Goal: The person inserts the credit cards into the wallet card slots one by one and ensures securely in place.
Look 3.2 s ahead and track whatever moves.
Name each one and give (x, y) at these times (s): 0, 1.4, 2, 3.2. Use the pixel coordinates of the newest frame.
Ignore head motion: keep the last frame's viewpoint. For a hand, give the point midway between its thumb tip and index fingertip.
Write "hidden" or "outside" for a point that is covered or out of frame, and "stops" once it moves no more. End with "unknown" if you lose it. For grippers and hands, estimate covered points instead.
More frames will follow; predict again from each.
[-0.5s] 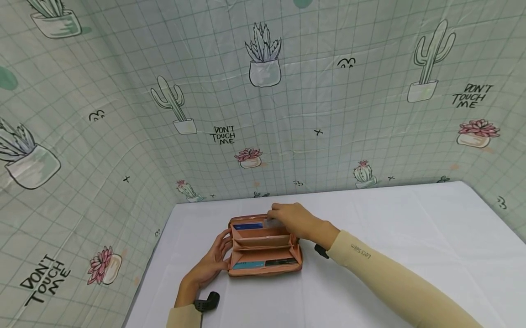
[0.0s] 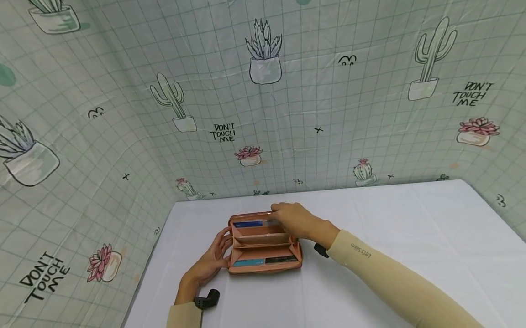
right hand: (275, 221) (278, 225) (317, 222) unknown

